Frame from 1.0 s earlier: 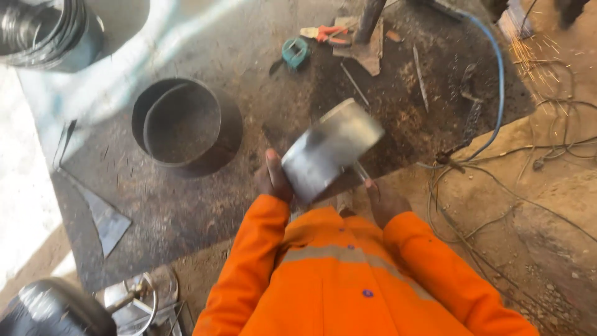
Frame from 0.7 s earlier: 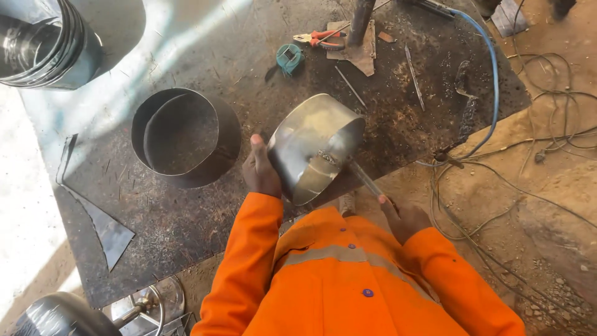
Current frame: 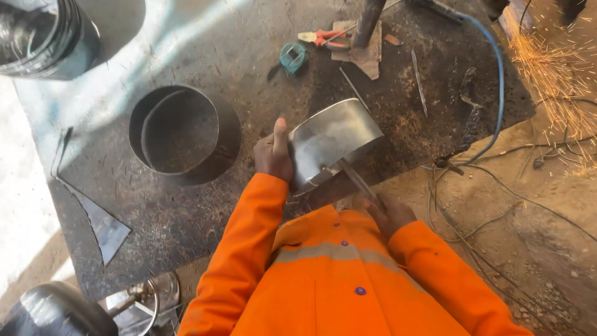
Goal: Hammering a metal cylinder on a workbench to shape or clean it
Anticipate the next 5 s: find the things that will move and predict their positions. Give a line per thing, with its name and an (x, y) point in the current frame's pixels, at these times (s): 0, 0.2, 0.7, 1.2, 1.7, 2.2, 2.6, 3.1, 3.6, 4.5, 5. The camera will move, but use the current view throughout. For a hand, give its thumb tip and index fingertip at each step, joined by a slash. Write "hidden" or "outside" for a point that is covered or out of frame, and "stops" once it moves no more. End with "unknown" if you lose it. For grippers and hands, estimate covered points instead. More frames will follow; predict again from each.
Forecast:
welded steel cylinder: (333, 146) (335, 147) (335, 147) (333, 149) (337, 148) (339, 148) (337, 149) (300, 139) (302, 149) (290, 132) (285, 123)
metal-handled hammer: (358, 181) (361, 184) (354, 172) (354, 177) (358, 179) (351, 173) (366, 174) (411, 197) (391, 192) (399, 145) (374, 97)
left hand: (279, 123)/(284, 155) (280, 121)/(285, 154) (281, 120)/(279, 153) (276, 129)/(276, 157) (282, 120)/(282, 148) (282, 120)/(282, 148) (276, 120)/(280, 147) (246, 148)/(259, 159) (284, 208)/(285, 208) (226, 117)/(228, 152) (224, 107)/(231, 131)
right hand: (363, 203)/(374, 203) (368, 201)/(371, 206) (358, 176)/(361, 194) (358, 192)/(367, 199) (361, 203)/(370, 200) (352, 179)/(361, 192) (374, 189)/(379, 200) (418, 226)/(409, 246) (404, 216)/(403, 241) (417, 176)/(415, 198) (394, 134)/(387, 154)

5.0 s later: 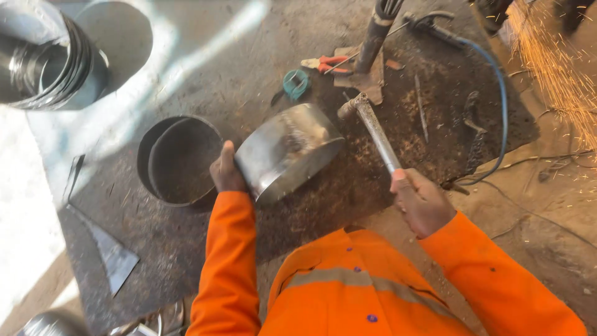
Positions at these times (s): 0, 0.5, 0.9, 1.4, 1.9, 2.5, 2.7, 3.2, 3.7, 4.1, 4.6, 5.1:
welded steel cylinder: (289, 154) (305, 154) (297, 164) (301, 164) (302, 174) (317, 163) (322, 162) (322, 162) (334, 170) (335, 170) (340, 165) (325, 166)
metal-handled hammer: (377, 135) (418, 125) (386, 161) (406, 159) (424, 187) (422, 209) (425, 197) (415, 176) (536, 76) (496, 90) (400, 163) (432, 170)
left hand: (230, 144)/(237, 166) (248, 151)/(256, 165) (237, 157)/(241, 174) (242, 152)/(247, 167) (239, 152)/(249, 179) (362, 212)/(347, 224) (354, 228)/(344, 242) (351, 215)/(335, 207) (283, 168)/(300, 200) (284, 163)/(294, 196) (284, 147)/(288, 183) (275, 147)/(276, 180)
right hand: (399, 172)/(392, 191) (449, 158)/(430, 181) (422, 198)/(414, 212) (442, 207)/(430, 226) (454, 227)/(441, 249) (439, 241)/(433, 260) (438, 227)/(438, 245) (423, 197)/(432, 213) (565, 122)/(497, 159) (522, 134)/(465, 162) (419, 187)/(413, 205) (456, 194)/(439, 221)

